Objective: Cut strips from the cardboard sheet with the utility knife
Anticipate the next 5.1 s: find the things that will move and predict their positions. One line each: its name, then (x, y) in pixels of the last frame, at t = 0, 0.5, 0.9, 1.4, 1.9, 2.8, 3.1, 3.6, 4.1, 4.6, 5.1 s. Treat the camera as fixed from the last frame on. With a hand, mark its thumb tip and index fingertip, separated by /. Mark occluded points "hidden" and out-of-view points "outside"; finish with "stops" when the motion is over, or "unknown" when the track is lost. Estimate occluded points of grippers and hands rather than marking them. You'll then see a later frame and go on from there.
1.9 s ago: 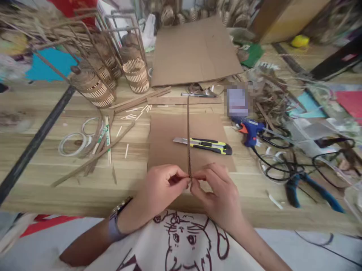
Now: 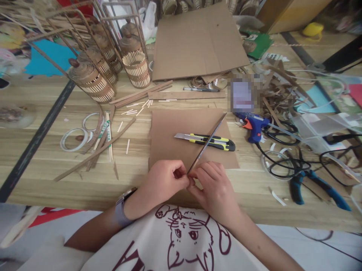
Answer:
narrow cardboard strip: (207, 143) (203, 139) (201, 140) (193, 140) (196, 140) (206, 150) (204, 153) (189, 138) (195, 146) (193, 143) (194, 149)
left hand: (183, 179)/(183, 182) (187, 177)/(185, 180) (187, 178)/(187, 182) (189, 180)/(186, 185) (183, 181)/(183, 185) (181, 181)/(184, 193) (188, 185)/(185, 195) (196, 175)/(191, 186) (192, 180)/(187, 195) (195, 171)/(192, 185) (193, 176)/(190, 186)
right hand: (191, 174)/(191, 183) (196, 174)/(192, 179) (198, 175)/(194, 179) (198, 177)/(195, 182) (200, 176)/(197, 183) (197, 182)/(191, 186) (206, 185)/(202, 191) (194, 179)/(190, 179) (202, 171)/(197, 177) (195, 176)/(190, 175) (210, 164)/(204, 172)

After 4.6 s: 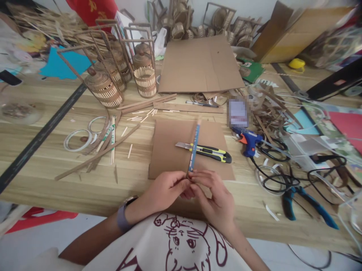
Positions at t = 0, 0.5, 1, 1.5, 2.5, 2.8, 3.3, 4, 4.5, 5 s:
narrow cardboard strip: (193, 152) (194, 158) (195, 154) (191, 160) (195, 157) (194, 164) (192, 164) (194, 168) (194, 173) (194, 167)
thin paper layer with blue print: hidden (202, 175) (202, 174) (201, 174) (205, 171) (206, 174) (205, 175) (217, 172) (220, 174) (221, 183)
left hand: (195, 179)/(190, 193) (192, 184)/(189, 194) (195, 180)/(190, 195) (197, 188)/(194, 188) (194, 179)/(190, 194) (195, 184)/(187, 197) (196, 180)/(194, 189) (197, 186)/(191, 193) (197, 187)/(189, 199) (193, 178)/(189, 192)
right hand: (194, 183)/(190, 182) (209, 173)/(203, 180) (194, 181)/(190, 181) (203, 175)/(201, 180) (194, 181)/(192, 180) (201, 177)/(200, 181) (198, 182)/(196, 181) (205, 175)/(203, 177) (204, 175)/(203, 177) (197, 183)/(197, 182)

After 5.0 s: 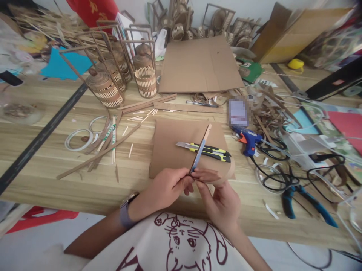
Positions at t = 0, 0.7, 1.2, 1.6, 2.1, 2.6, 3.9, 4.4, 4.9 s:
narrow cardboard strip: (194, 166) (192, 170) (194, 170) (196, 172) (196, 171) (199, 178) (193, 176) (189, 174) (194, 184)
thin paper layer with blue print: (221, 181) (232, 184) (233, 205) (224, 176) (228, 212) (230, 177) (259, 209) (232, 188) (223, 168)
left hand: (193, 177)/(189, 190) (200, 185)/(191, 191) (191, 180)/(186, 194) (193, 183)/(187, 193) (193, 178)/(186, 190) (193, 184)/(189, 193) (194, 178)/(185, 187) (191, 178)/(183, 182) (196, 186)/(187, 192)
right hand: (197, 182)/(197, 181) (205, 181)/(205, 183) (196, 183)/(195, 185) (209, 176)/(207, 179) (197, 183)/(196, 186) (217, 176)/(218, 180) (200, 183)/(201, 184) (202, 185)/(203, 185) (220, 173)/(214, 179)

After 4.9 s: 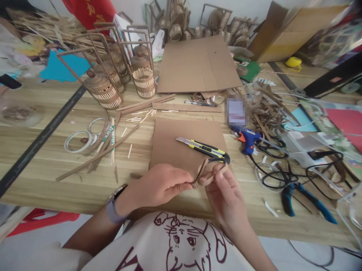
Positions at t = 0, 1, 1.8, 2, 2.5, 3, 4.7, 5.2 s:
narrow cardboard strip: (192, 184) (141, 179) (137, 182) (140, 185) (194, 184) (137, 186) (113, 137) (113, 137)
thin paper layer with blue print: (221, 167) (247, 194) (255, 189) (243, 201) (234, 172) (236, 179) (319, 137) (298, 135)
left hand: (195, 185)/(186, 191) (196, 179)/(183, 182) (198, 180)/(187, 184) (196, 177)/(187, 181) (201, 186)/(191, 193) (196, 177)/(187, 186) (113, 134)/(113, 126) (151, 159)/(152, 153)
right hand: (218, 172)/(212, 178) (207, 187)/(209, 189) (215, 183)/(211, 182) (206, 187)/(208, 185) (224, 175)/(217, 178) (216, 179)/(211, 181) (293, 163)/(289, 154) (294, 142)/(303, 133)

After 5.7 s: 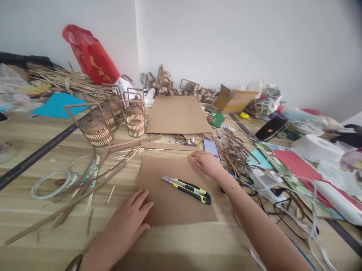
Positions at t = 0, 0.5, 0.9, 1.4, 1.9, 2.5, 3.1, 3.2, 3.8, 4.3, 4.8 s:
wide cardboard strip: (173, 147) (166, 147) (171, 137) (173, 207) (175, 212) (179, 211) (178, 206) stops
yellow and black utility knife: (188, 189) (188, 189) (188, 189) (188, 189) (188, 189) (185, 178) stops
left hand: (140, 222)/(152, 205) (143, 223)/(154, 204) (144, 220)/(152, 204) (148, 217)/(157, 205) (142, 215)/(154, 204) (141, 215)/(153, 204) (144, 209)/(152, 202) (144, 210)/(152, 202) (144, 213)/(152, 208) (138, 212)/(149, 208) (136, 214)/(146, 210)
right hand: (193, 159)/(190, 158) (179, 150)/(179, 146) (192, 144)/(190, 144) (193, 203)/(188, 205) (199, 209)/(195, 199) (191, 183)/(187, 172) (208, 210)/(199, 200) (208, 211)/(199, 200) (209, 212)/(199, 201) (215, 211)/(201, 201) (214, 210)/(202, 199)

